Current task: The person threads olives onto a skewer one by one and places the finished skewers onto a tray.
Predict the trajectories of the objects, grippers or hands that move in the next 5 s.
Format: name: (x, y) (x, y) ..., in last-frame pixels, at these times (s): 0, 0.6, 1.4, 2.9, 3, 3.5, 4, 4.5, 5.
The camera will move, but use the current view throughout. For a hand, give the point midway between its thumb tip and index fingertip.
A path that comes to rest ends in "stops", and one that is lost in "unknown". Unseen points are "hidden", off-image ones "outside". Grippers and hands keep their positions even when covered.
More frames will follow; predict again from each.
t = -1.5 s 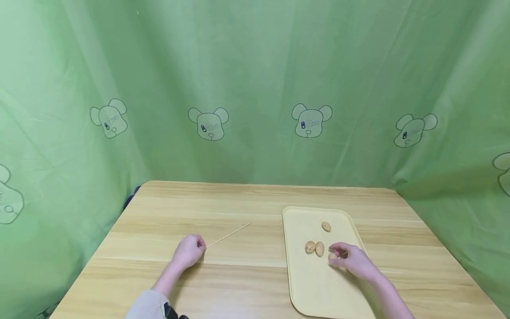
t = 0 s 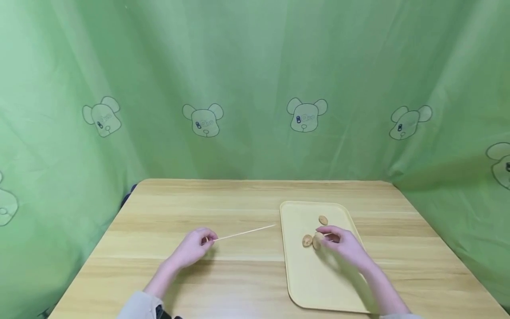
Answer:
thin wooden skewer: (239, 234) (244, 233) (246, 233) (248, 236) (249, 236) (252, 235) (256, 236) (261, 237) (260, 237)
tan olive: (320, 237) (308, 232) (299, 232) (294, 232) stops
left hand: (228, 240) (231, 239) (233, 238) (234, 238) (234, 238) (237, 238) (240, 238) stops
right hand: (330, 234) (317, 230) (308, 232) (305, 231) (304, 232) (304, 232) (306, 233) (304, 234) (308, 233)

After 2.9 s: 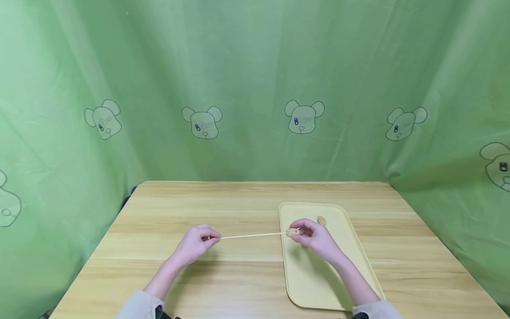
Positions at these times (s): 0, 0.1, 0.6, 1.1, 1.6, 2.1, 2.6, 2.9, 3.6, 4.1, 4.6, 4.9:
thin wooden skewer: (247, 236) (248, 236) (250, 235) (255, 235) (259, 237) (259, 237) (259, 233) (261, 233) (264, 233) (268, 233) (271, 235) (273, 235)
tan olive: (292, 232) (292, 232) (292, 232) (293, 234) (291, 235) (294, 235) (298, 233) (301, 233) (294, 232) (290, 233) (285, 234) (280, 235)
left hand: (233, 238) (233, 238) (235, 238) (239, 238) (244, 239) (242, 239) (237, 234) (239, 234) (241, 234) (244, 234) (248, 236) (250, 236)
right hand: (303, 231) (302, 232) (302, 232) (304, 233) (301, 233) (306, 233) (311, 233) (312, 233) (307, 233) (303, 233) (297, 234) (292, 234)

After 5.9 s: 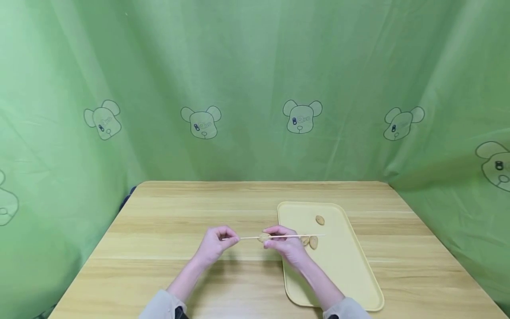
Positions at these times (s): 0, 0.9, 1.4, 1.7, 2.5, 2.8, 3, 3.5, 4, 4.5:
thin wooden skewer: (273, 237) (279, 239) (278, 238) (278, 237) (257, 231) (250, 230) (246, 230) (247, 230) (248, 231) (250, 234)
tan olive: (264, 237) (255, 241) (255, 239) (256, 239) (236, 234) (231, 234) (227, 234) (229, 234) stops
left hand: (251, 239) (257, 241) (256, 239) (255, 238) (236, 235) (231, 235) stops
right hand: (277, 237) (267, 240) (268, 238) (269, 238) (304, 226) (324, 222) (328, 223) (326, 231) (323, 236) (324, 238)

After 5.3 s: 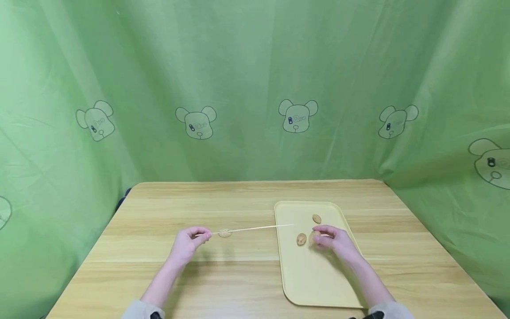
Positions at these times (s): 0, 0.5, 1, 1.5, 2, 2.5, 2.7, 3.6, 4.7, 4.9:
tan olive: (315, 237) (307, 232) (296, 233) (297, 234) (298, 233) (298, 232) (298, 233) (295, 233) stops
right hand: (325, 232) (318, 229) (308, 233) (307, 233) (309, 232) (310, 232) (309, 232) (306, 234) stops

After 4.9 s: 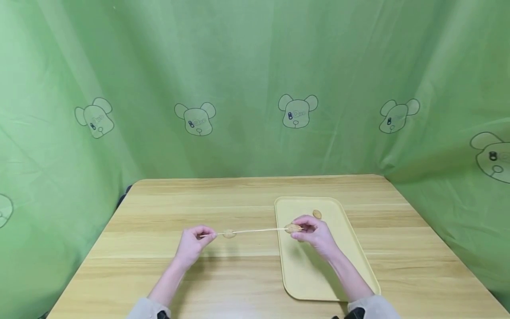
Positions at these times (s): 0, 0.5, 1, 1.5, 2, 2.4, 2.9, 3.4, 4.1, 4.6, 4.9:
thin wooden skewer: (248, 231) (250, 232) (254, 231) (257, 231) (255, 229) (257, 228) (259, 228) (262, 228) stops
tan olive: (229, 233) (230, 234) (234, 234) (237, 233) (234, 232) (235, 231) (237, 231) (241, 231) (243, 232) stops
tan olive: (292, 229) (291, 229) (290, 228) (291, 228) (287, 225) (286, 225) (284, 226) (283, 226) (280, 228) (277, 229) (275, 230)
left hand: (229, 234) (231, 235) (235, 234) (237, 234) (234, 234) (235, 232) (237, 233) (241, 232) (243, 233) stops
right hand: (304, 229) (303, 229) (302, 228) (302, 228) (301, 226) (300, 225) (298, 225) (297, 226) (293, 228) (291, 229) (288, 229)

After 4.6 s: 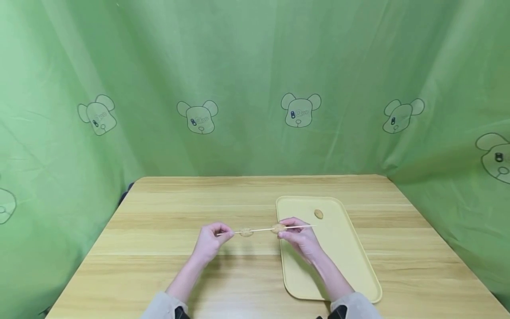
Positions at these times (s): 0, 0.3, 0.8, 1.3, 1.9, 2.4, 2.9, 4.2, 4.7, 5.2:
tan olive: (279, 229) (277, 229) (274, 231) (272, 231) (269, 233) (268, 233) (267, 230) (257, 228) stops
right hand: (293, 228) (290, 229) (288, 231) (285, 231) (282, 233) (281, 232) (283, 230) (314, 226) (312, 232) (313, 231)

